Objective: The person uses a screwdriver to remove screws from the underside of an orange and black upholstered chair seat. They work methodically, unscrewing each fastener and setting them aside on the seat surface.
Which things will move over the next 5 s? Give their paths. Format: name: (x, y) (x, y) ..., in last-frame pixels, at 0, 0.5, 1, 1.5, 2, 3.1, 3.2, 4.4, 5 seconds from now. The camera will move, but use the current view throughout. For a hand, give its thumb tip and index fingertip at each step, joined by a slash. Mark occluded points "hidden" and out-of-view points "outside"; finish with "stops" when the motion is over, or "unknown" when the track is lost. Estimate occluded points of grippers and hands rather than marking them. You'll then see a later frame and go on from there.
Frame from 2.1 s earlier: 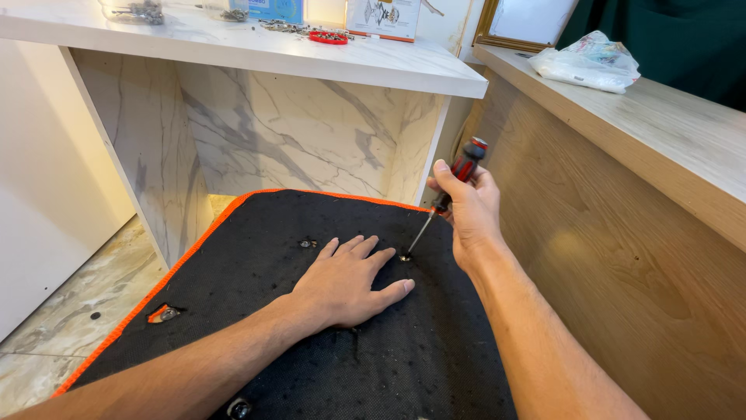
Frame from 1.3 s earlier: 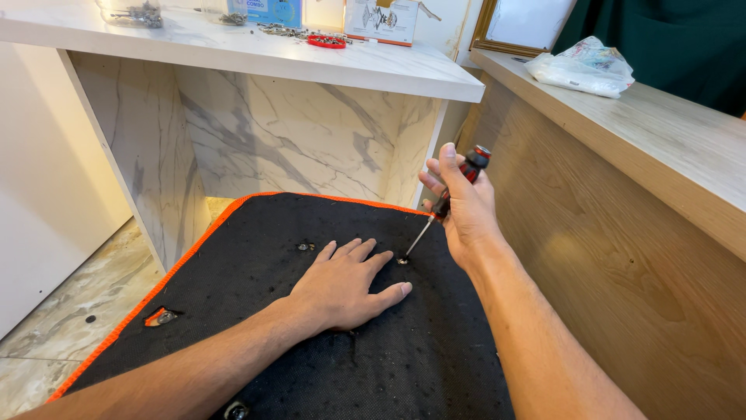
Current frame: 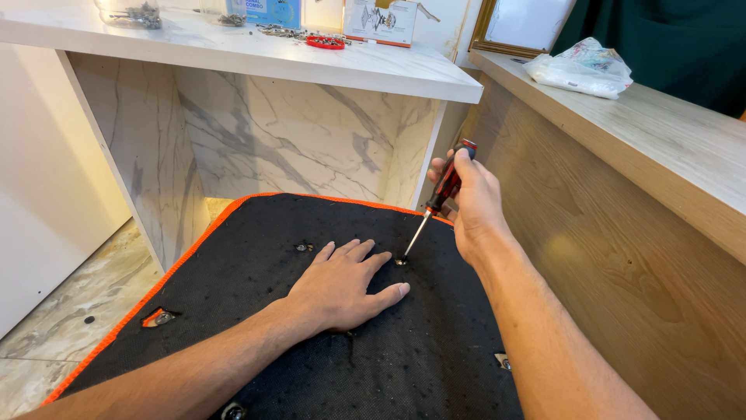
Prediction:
right hand: (463, 152)/(450, 158) (441, 160)/(444, 161) (451, 155)/(455, 162) (458, 156)/(445, 161) (450, 149)/(443, 163) (465, 158)/(459, 168) (463, 159)/(444, 164) (464, 161)/(451, 169) (452, 153)/(458, 161)

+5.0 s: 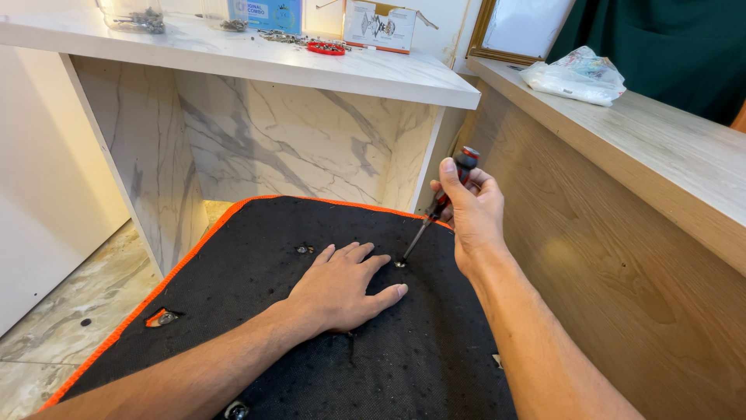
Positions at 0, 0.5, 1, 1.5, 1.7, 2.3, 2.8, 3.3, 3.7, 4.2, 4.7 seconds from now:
red and black screwdriver: (439, 205) (439, 204) (435, 204) (442, 205) (448, 209) (439, 205) (449, 212) (448, 210) (458, 218) (482, 259) (489, 261)
right hand: (450, 159)/(456, 167) (448, 167)/(442, 174) (436, 169)/(445, 171) (448, 170)/(448, 174) (455, 165)/(455, 170) (445, 170)/(446, 167) (460, 165)/(457, 172) (462, 167)/(460, 171) (474, 187)/(479, 186) (505, 241)/(514, 258) (513, 242)/(526, 260)

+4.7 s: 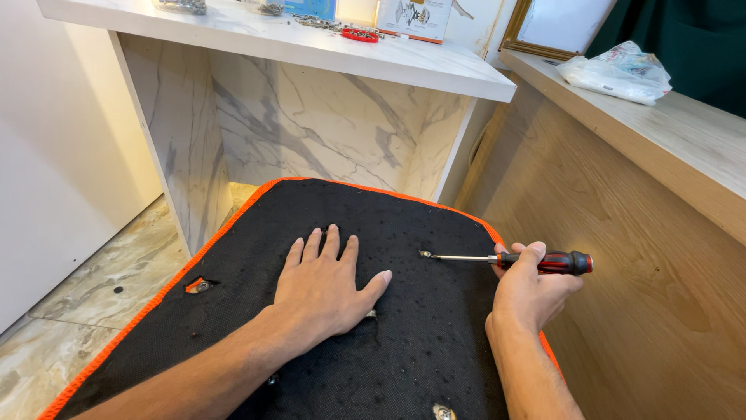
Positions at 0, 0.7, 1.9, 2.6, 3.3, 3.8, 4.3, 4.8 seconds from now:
red and black screwdriver: (511, 260) (410, 232) (398, 205) (332, 165) (327, 163) (333, 167) stops
left hand: (382, 278)/(348, 235) (335, 271)/(315, 240) (333, 257)/(322, 233) (332, 258)/(321, 236) (334, 260)/(323, 238) (333, 261)/(322, 239) (333, 264)/(322, 240) (331, 258)/(310, 223)
right hand: (538, 242)/(549, 260) (438, 207)/(453, 215) (412, 182)/(430, 187) (321, 159)/(329, 102) (313, 159)/(324, 102) (323, 156)/(338, 98) (322, 152)/(335, 94) (329, 162)/(339, 101)

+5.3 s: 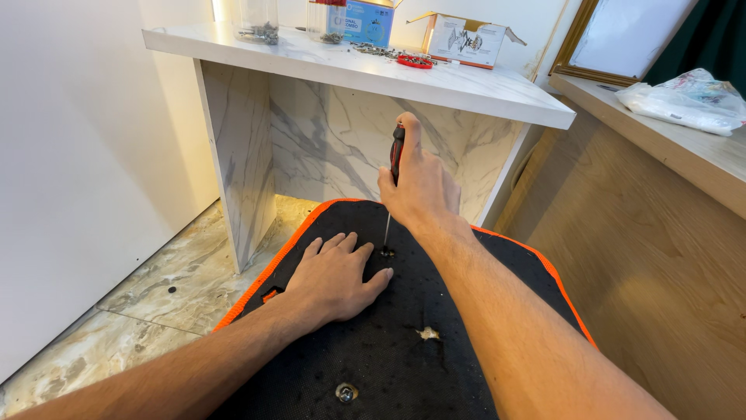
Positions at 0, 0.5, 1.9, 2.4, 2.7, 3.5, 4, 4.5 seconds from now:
right hand: (387, 173)/(405, 123) (378, 181)/(392, 112) (374, 167)/(382, 108) (372, 175)/(376, 123) (382, 171)/(400, 113) (385, 171)/(395, 119) (378, 173)/(399, 117) (385, 173)/(401, 116)

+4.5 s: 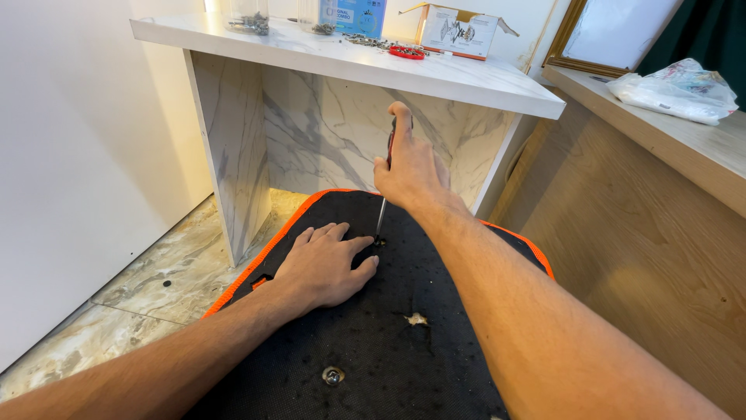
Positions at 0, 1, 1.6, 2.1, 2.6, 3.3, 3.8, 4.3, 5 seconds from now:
red and black screwdriver: (387, 176) (382, 176) (380, 176) (382, 175) (374, 173) (472, 257) (528, 326) (552, 343) (535, 405)
orange and black chair seat: (401, 317) (401, 317) (401, 317) (401, 317) (401, 317) (401, 317) (401, 317) (402, 337) (384, 397)
left hand: (371, 263)/(364, 238) (372, 263)/(363, 238) (373, 263)/(349, 227) (373, 263)/(347, 233) (373, 263)/(354, 234) (371, 261)/(365, 236) (372, 270)/(362, 236) (339, 262)/(300, 223) (280, 320)/(249, 269)
right hand: (379, 163)/(395, 106) (375, 165)/(388, 112) (371, 164)/(378, 110) (368, 162)/(384, 113) (365, 158)/(373, 107) (496, 231)/(523, 234) (544, 300)/(568, 291) (573, 321)/(580, 336) (571, 388)/outside

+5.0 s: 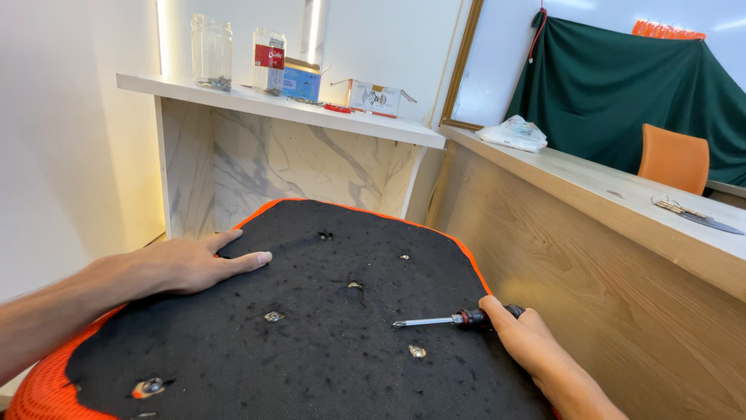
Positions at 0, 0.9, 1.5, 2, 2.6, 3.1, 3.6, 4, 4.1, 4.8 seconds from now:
red and black screwdriver: (462, 318) (440, 297) (443, 272) (574, 253) (541, 241) (540, 234) (530, 236) (389, 178) (354, 167) (315, 195)
orange and black chair seat: (339, 297) (334, 305) (370, 323) stops
left hand: (259, 261)/(232, 234) (235, 255)/(217, 235) (379, 305)/(378, 248) (429, 324)/(433, 289) (427, 329)/(446, 307) (442, 360)/(465, 330) (424, 360)/(426, 311) (306, 316)/(313, 274) (281, 305)/(290, 266) (256, 290)/(269, 280)
right hand: (485, 299)/(490, 335) (460, 298)/(512, 295) (473, 287)/(485, 268) (658, 193)/(636, 189) (529, 182)/(546, 139) (520, 217)/(565, 134) (531, 224)/(507, 225) (380, 165)/(378, 149) (340, 156)/(345, 133) (305, 171)/(301, 161)

